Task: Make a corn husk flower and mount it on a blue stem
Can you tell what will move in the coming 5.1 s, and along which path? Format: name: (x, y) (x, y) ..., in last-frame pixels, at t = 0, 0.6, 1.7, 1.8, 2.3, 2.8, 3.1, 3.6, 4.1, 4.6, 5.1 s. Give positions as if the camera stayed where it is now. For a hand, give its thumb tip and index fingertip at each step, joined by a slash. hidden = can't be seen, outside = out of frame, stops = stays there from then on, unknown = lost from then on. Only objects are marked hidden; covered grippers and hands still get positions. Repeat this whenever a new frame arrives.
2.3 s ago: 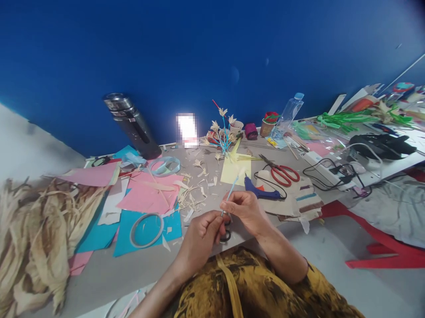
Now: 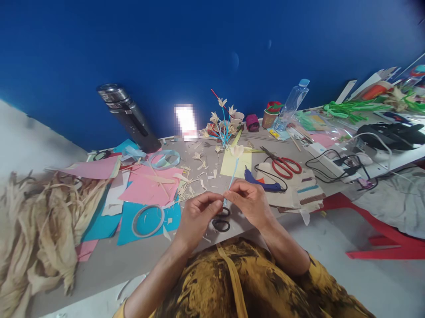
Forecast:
corn husk flower on blue stem: (234, 175) (233, 176) (239, 183) (239, 187) (242, 186) (243, 180) (247, 186) (239, 206) (241, 208) (245, 204) (244, 204)
blue hot glue gun: (262, 184) (262, 184) (262, 184) (262, 184) (262, 184) (262, 184) (262, 184) (255, 182) (255, 182) (258, 198) (258, 198)
left hand: (224, 204)/(224, 203) (226, 202)/(224, 209) (219, 202)/(216, 206) (219, 202)/(216, 207) (216, 199)/(216, 208) (216, 199)/(217, 195) (224, 195)/(220, 198) (218, 193)/(211, 196) (224, 190)/(219, 192) (228, 186)/(222, 191) (230, 186)/(224, 192)
right hand: (225, 192)/(232, 201) (223, 195)/(223, 201) (223, 197)/(221, 205) (223, 198)/(218, 206) (224, 196)/(221, 203) (227, 189)/(227, 196) (227, 190)/(226, 197) (257, 188)/(253, 181) (264, 188)/(256, 182) (267, 200)/(254, 196) (271, 201)/(256, 198)

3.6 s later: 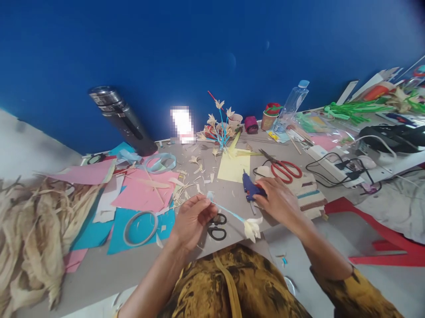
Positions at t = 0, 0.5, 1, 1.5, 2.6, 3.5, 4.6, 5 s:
corn husk flower on blue stem: (235, 216) (237, 217) (242, 212) (240, 213) (246, 195) (243, 198) (245, 195) (252, 197)
blue hot glue gun: (252, 189) (252, 189) (254, 208) (254, 208) (249, 186) stops
left hand: (213, 201)/(206, 203) (220, 198)/(215, 199) (224, 193)/(218, 198) (226, 193)/(219, 199) (216, 191)/(212, 195) (201, 200)/(210, 209) (213, 216)/(215, 219) (218, 222)/(223, 225)
right hand: (254, 194)/(251, 186) (262, 194)/(254, 187) (265, 209)/(252, 203) (268, 210)/(254, 205) (247, 199)/(243, 190) (232, 202)/(229, 205) (231, 198)/(238, 211) (236, 195)/(241, 214)

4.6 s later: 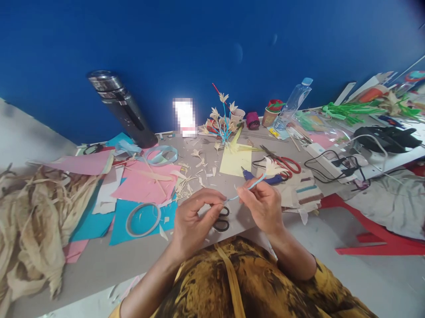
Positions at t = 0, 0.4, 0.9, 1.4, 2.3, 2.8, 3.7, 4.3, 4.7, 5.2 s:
corn husk flower on blue stem: (252, 185) (259, 188) (259, 185) (258, 184) (269, 192) (270, 192) (278, 181) (260, 179) (249, 183) (248, 178)
left hand: (222, 205)/(224, 208) (226, 212)/(232, 214) (229, 211)/(235, 214) (227, 207)/(227, 212) (230, 195)/(236, 211) (240, 207)/(245, 218) (214, 214)/(217, 220) (207, 204)/(201, 224) (197, 197)/(189, 222) (199, 201)/(191, 218)
right hand: (238, 189)/(244, 201) (243, 185)/(248, 204) (247, 184)/(254, 206) (242, 192)/(244, 198) (248, 198)/(248, 203) (247, 201)/(246, 205) (261, 178)/(268, 196) (247, 181)/(253, 196) (238, 185)/(245, 198) (239, 180)/(245, 193)

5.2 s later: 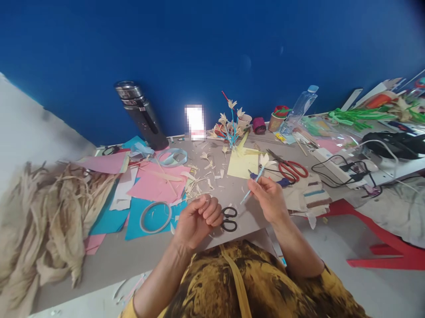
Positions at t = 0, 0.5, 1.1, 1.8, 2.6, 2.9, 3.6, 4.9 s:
corn husk flower on blue stem: (257, 178) (250, 178) (260, 174) (241, 166) (237, 172) stops
left hand: (211, 198)/(203, 215) (242, 203)/(234, 198) (219, 202)/(219, 209) (186, 207)/(187, 211) (235, 232)/(218, 229) (226, 223)/(224, 244) (230, 227)/(236, 240) (226, 199)/(229, 205)
right hand: (248, 181)/(253, 193) (238, 183)/(249, 195) (249, 175)/(258, 190) (236, 169)/(245, 179) (240, 209)/(241, 220) (245, 225)/(245, 233) (236, 227)/(231, 231) unknown

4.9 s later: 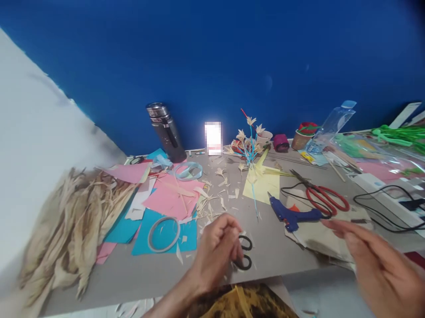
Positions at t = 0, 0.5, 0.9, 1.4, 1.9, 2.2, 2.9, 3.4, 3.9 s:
tape roll: (164, 234) (164, 234) (166, 228) (173, 186) (176, 192) stops
small black-handled scissors: (242, 252) (242, 252) (242, 252) (242, 252) (242, 252) (232, 251) (232, 271) (218, 265) (218, 238)
left hand: (239, 228)/(243, 236) (193, 255)/(200, 264) (168, 236)/(169, 240) (171, 195)/(174, 195) (183, 278)/(188, 270) (169, 282)/(177, 261) (159, 294)/(165, 298) (166, 279)/(178, 269) (173, 242)/(175, 252)

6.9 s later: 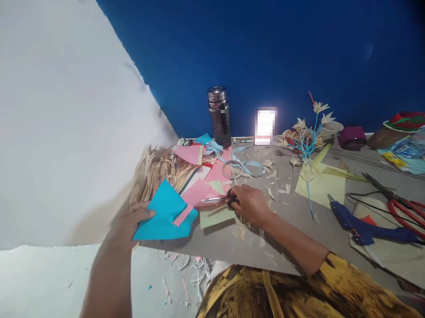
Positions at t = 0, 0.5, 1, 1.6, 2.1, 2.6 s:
small black-handled scissors: (224, 199) (227, 197) (229, 188) (285, 194) (331, 181) (309, 189)
turquoise paper sheet: (165, 215) (145, 194) (174, 172) (218, 165) (287, 183) (280, 215)
left hand: (155, 211)/(152, 207) (124, 193)/(124, 187) (179, 192)/(182, 187) (216, 180)/(212, 186) (262, 199)/(255, 199) (271, 182)/(267, 166)
right hand: (235, 199)/(233, 196) (237, 197)/(237, 195) (229, 198)/(231, 197) (284, 208)/(269, 195) (313, 190)/(305, 182) (300, 202)/(299, 197)

